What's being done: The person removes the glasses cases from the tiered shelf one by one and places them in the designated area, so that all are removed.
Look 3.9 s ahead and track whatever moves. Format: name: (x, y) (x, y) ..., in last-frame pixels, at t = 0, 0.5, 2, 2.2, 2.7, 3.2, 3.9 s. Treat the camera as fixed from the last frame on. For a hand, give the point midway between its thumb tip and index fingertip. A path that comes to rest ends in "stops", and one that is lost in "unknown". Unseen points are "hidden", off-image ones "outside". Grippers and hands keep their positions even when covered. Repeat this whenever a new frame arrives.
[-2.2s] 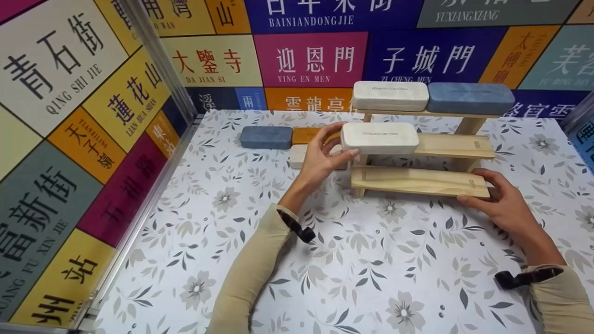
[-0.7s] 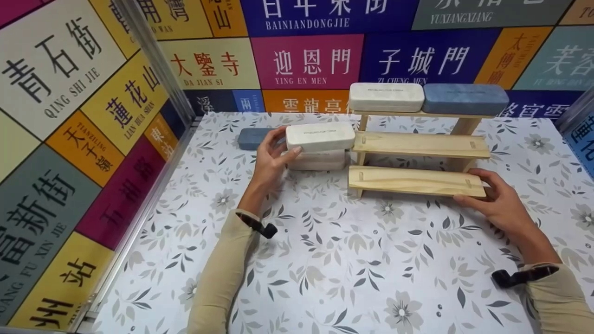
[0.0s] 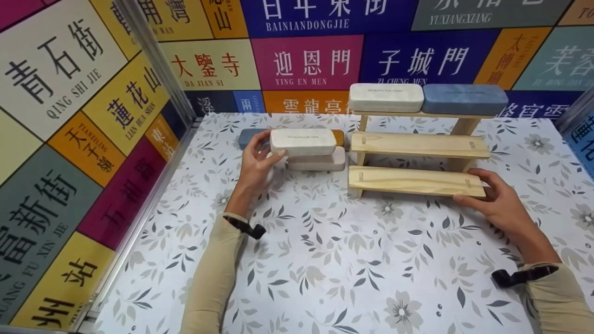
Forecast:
white glasses case: (303, 142) (290, 143) (258, 152) (257, 153) (257, 155) stops
left hand: (285, 137) (273, 138) (241, 144) (242, 145) (246, 148) (250, 149) (253, 152)

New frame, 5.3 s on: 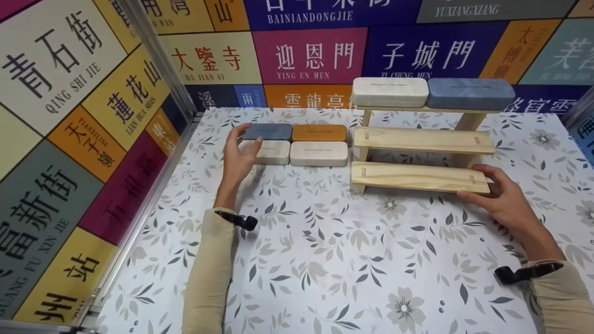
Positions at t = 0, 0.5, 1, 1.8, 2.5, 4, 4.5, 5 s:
white glasses case: (390, 93) (390, 93) (390, 93) (390, 92) (382, 96) (328, 112) (311, 128) (302, 144)
left hand: (263, 127) (304, 120) (346, 111) (370, 86) (362, 95) (305, 112) (290, 123) (282, 137)

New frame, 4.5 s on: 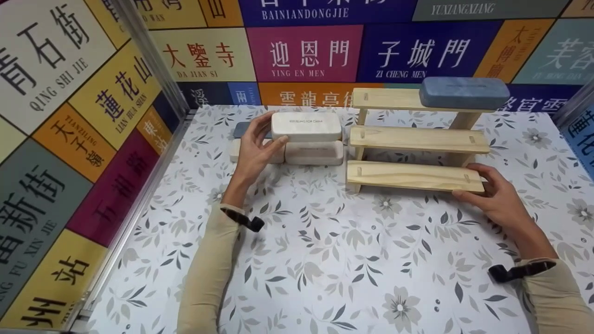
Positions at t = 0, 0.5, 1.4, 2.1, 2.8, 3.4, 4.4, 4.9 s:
white glasses case: (306, 126) (297, 143) (283, 164) (272, 172) (255, 171) stops
left hand: (285, 121) (277, 135) (267, 153) (255, 166) (239, 166) (242, 155) (323, 135) (372, 120)

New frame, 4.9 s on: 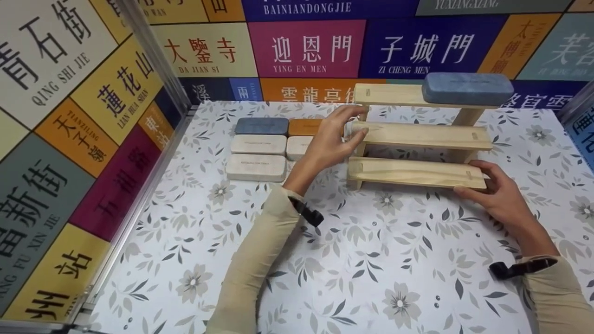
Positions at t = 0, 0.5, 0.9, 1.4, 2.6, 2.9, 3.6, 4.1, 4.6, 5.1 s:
blue glasses case: (468, 88) (468, 88) (468, 88) (468, 88) (469, 89) (469, 89) (462, 95) (443, 97) (419, 110) (399, 114)
left hand: (374, 116) (410, 99) (424, 89) (439, 82) (443, 80) (443, 82) (440, 93) (425, 101) (400, 115) (376, 119)

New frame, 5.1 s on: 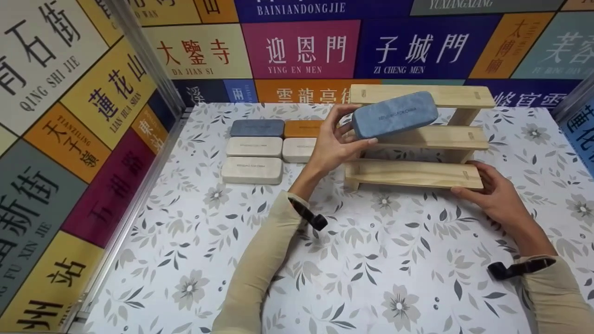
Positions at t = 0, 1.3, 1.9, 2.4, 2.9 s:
blue glasses case: (394, 115) (328, 146) (312, 155) (311, 161) (313, 165)
left hand: (372, 120) (308, 144) (296, 149) (297, 154) (299, 159)

